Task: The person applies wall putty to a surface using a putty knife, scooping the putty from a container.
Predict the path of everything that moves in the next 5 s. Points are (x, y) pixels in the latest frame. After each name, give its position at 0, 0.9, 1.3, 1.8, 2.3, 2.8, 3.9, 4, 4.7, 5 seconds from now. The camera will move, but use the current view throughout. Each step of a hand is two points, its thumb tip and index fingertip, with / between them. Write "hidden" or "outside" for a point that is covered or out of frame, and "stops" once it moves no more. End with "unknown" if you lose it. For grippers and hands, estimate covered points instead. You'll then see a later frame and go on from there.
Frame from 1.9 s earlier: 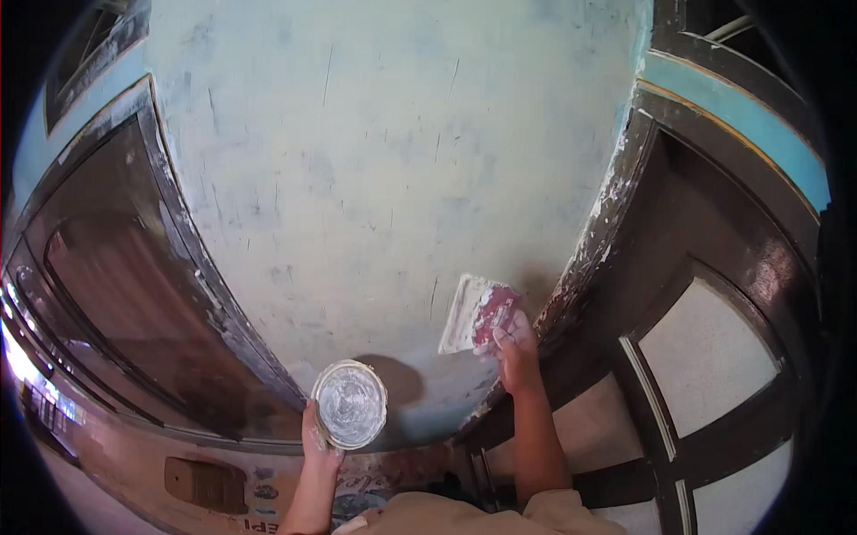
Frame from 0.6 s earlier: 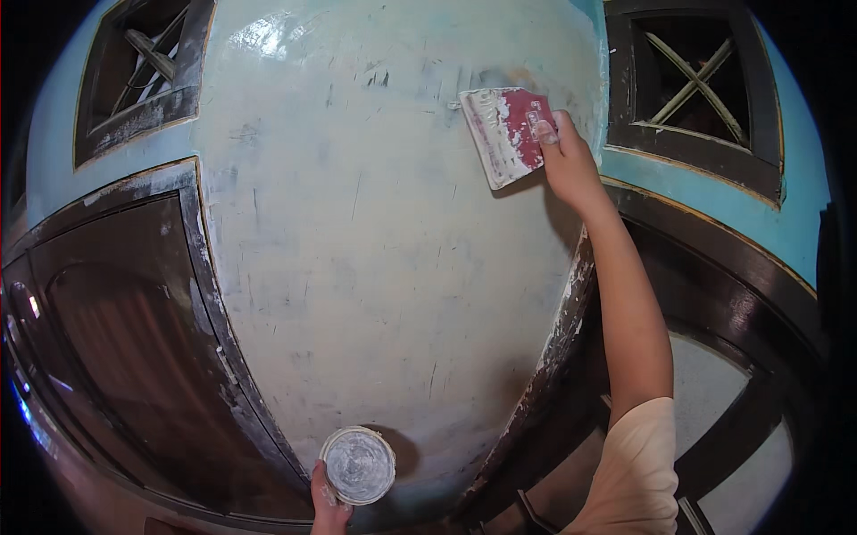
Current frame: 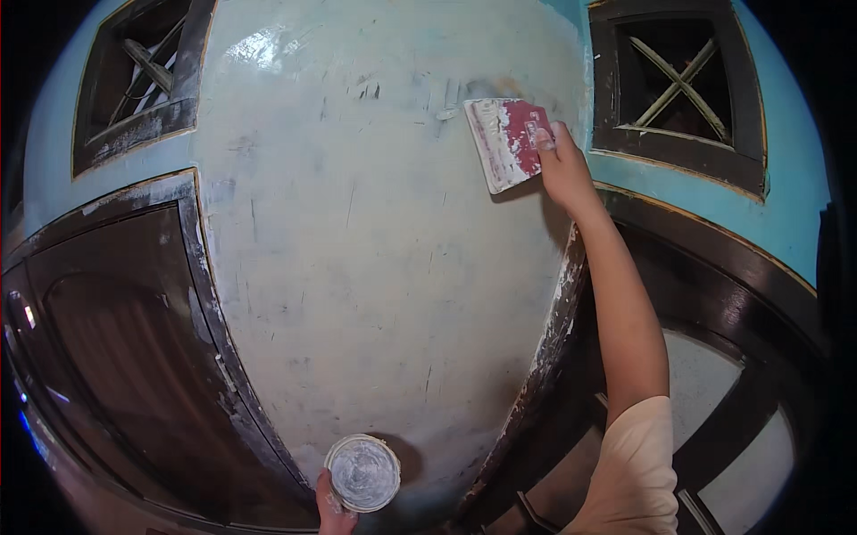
red putty knife: (508, 140) (515, 82) (512, 93) (493, 94) (498, 75) (477, 93) (486, 64) (489, 58) (490, 69) (466, 113)
left hand: (320, 470)/(342, 459) (323, 479)/(343, 466) (330, 475)/(349, 462) stops
right hand: (538, 131)/(543, 131) (531, 61)/(529, 65) (530, 70)/(527, 76) (510, 69)/(520, 65) (532, 48)/(522, 52) (486, 74)/(489, 68) (491, 45)/(507, 38) (497, 40)/(512, 37) (500, 53)/(516, 54) (474, 93)/(485, 82)

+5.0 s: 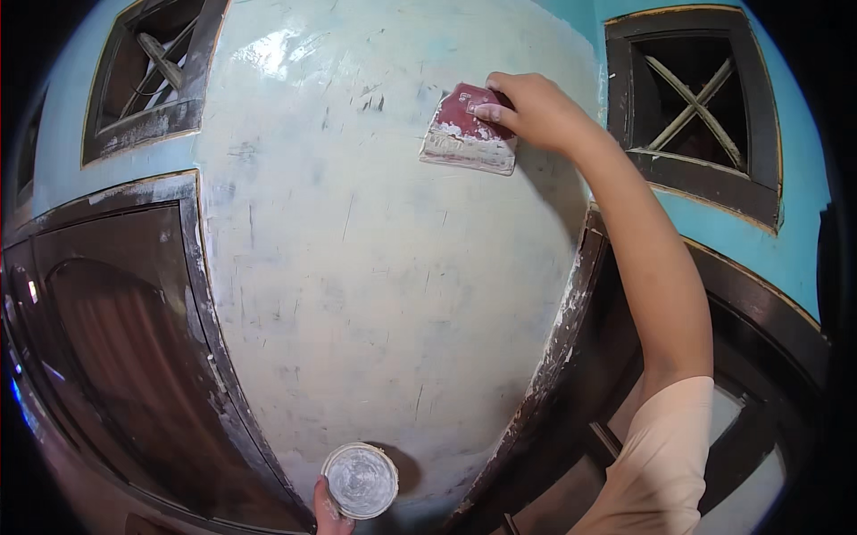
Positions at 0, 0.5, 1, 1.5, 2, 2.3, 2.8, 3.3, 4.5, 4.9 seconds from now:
red putty knife: (471, 130) (476, 130) (485, 117) (455, 134) (456, 93) (468, 65) (426, 113) (453, 54) (420, 66) (433, 78)
round white putty container: (360, 480) (358, 482) (355, 482) (356, 489) (363, 489) (363, 488) (363, 487) (357, 489) (353, 496) (359, 496)
left hand: (317, 478)/(339, 467) (317, 479)/(339, 468) (314, 480)/(334, 468) (318, 485)/(334, 478) (326, 484)/(343, 478) (325, 484)/(340, 478) (325, 483)/(342, 477) (319, 488)/(336, 480) (317, 496)/(333, 488) (323, 495)/(337, 487)
right hand: (481, 110)/(493, 99) (490, 97)/(497, 86) (492, 67)/(500, 69) (442, 97)/(468, 106) (445, 54)/(474, 57) (468, 20)/(495, 25) (421, 58)/(446, 59) (456, 5)/(479, 13) (427, 10)/(451, 17) (440, 24)/(464, 33)

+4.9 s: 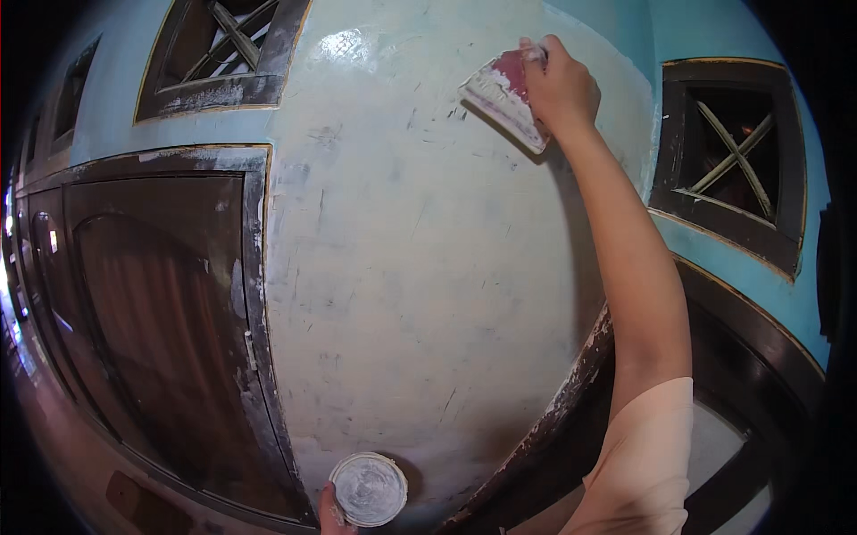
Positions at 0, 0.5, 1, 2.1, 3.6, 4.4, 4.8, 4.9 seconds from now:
red putty knife: (509, 96) (496, 100) (439, 131) (615, 132) (478, 454) (479, 443) (470, 463) (476, 447)
round white putty container: (368, 490) (373, 490) (372, 494) (372, 497) (408, 466) (426, 464) (437, 466) (440, 467)
left hand: (332, 484)/(347, 478) (339, 486)/(352, 478) (337, 491)/(351, 483) (329, 486)/(353, 479) (360, 469)/(370, 454) (386, 460)/(389, 442) (392, 450)/(401, 438) (395, 449)/(404, 437)
right hand: (522, 46)/(540, 57) (508, 45)/(531, 57) (431, 101)/(445, 90) (631, 114)/(638, 116) (505, 452)/(498, 436) (494, 464)/(482, 450) (492, 475)/(477, 471) (495, 468)/(483, 464)

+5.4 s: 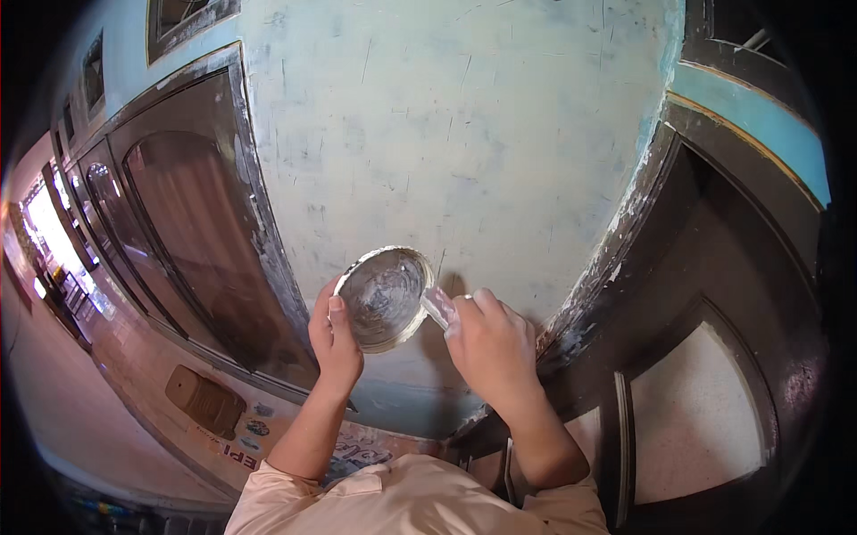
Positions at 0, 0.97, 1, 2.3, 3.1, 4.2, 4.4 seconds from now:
red putty knife: (442, 309) (411, 328) (412, 329) (451, 276) (519, 298) (525, 280) (546, 260)
round white putty container: (383, 300) (359, 299) (359, 301) (378, 332) (400, 358) stops
left hand: (333, 297)/(348, 278) (316, 314)/(328, 289) (317, 313)/(329, 289) (327, 320)/(345, 315) (354, 342)/(370, 340) (346, 338)/(363, 338) (351, 333)/(369, 333)
right hand: (457, 326)/(459, 311) (426, 307)/(425, 295) (425, 307)/(424, 298) (474, 283)/(473, 290) (524, 322)/(545, 286) (518, 298)/(513, 291) (528, 287)/(524, 280)

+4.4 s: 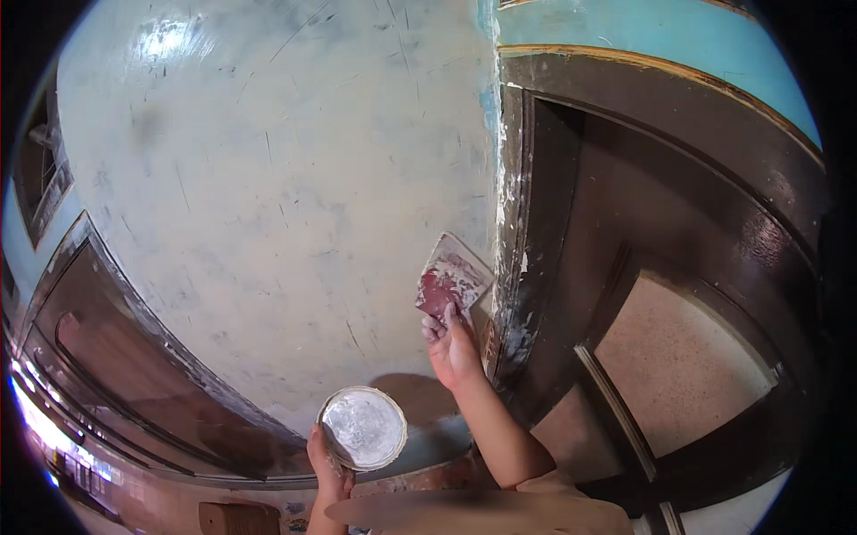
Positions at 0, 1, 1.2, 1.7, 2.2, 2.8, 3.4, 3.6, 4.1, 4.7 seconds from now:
red putty knife: (453, 277) (435, 320) (438, 308) (439, 317) (444, 293) (420, 331) (434, 353) (425, 366) (425, 383) (396, 408)
round white putty container: (362, 429) (362, 432) (367, 433) (371, 438) (388, 445) (396, 446) (377, 442) (372, 421) (365, 399) (386, 414)
left hand: (312, 426)/(329, 417) (314, 429)/(331, 420) (318, 430)/(333, 421) (325, 438)/(341, 429) (339, 449)/(354, 438) (347, 454)/(361, 440) (332, 446)/(345, 435) (322, 429)/(334, 415) (316, 420)/(322, 395) (333, 418)/(345, 401)
right hand: (447, 313)/(441, 306) (436, 335)/(427, 330) (434, 331)/(425, 328) (439, 337)/(429, 332) (443, 319)/(434, 315) (435, 332)/(432, 334) (455, 356)/(449, 356) (449, 361)/(448, 355) (437, 368)/(435, 359) (409, 385)/(408, 372)

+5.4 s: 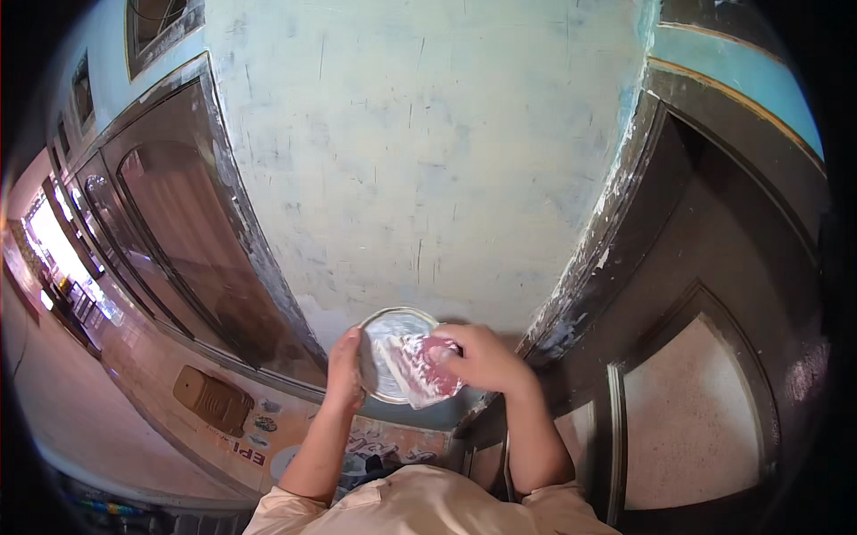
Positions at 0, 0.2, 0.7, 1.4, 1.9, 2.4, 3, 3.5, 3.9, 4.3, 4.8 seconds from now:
red putty knife: (423, 368) (431, 323) (433, 307) (414, 315) (406, 317) (389, 321) (455, 282) (456, 278) (460, 277) (466, 278) (480, 281)
round white putty container: (400, 354) (376, 355) (366, 353) (357, 356) (353, 352) (348, 346) (348, 349) (363, 358) (375, 364) (381, 366) (382, 375)
left hand: (352, 331)/(371, 327) (330, 337)/(348, 335) (322, 332)/(341, 332) (322, 324)/(343, 325) (318, 318)/(338, 321) (316, 315)/(336, 318) (314, 321)/(334, 324) (328, 332)/(346, 335) (338, 337)/(355, 341) (345, 339)/(363, 342) (345, 348)/(361, 350)
right hand: (436, 355)/(435, 343) (458, 330)/(459, 319) (477, 322)/(463, 303) (439, 315)/(449, 282) (431, 320)/(436, 283) (416, 329)/(417, 290) (463, 302)/(471, 288) (469, 298)/(472, 285) (472, 296)/(476, 285) (478, 297)/(482, 286) (488, 300)/(491, 291)

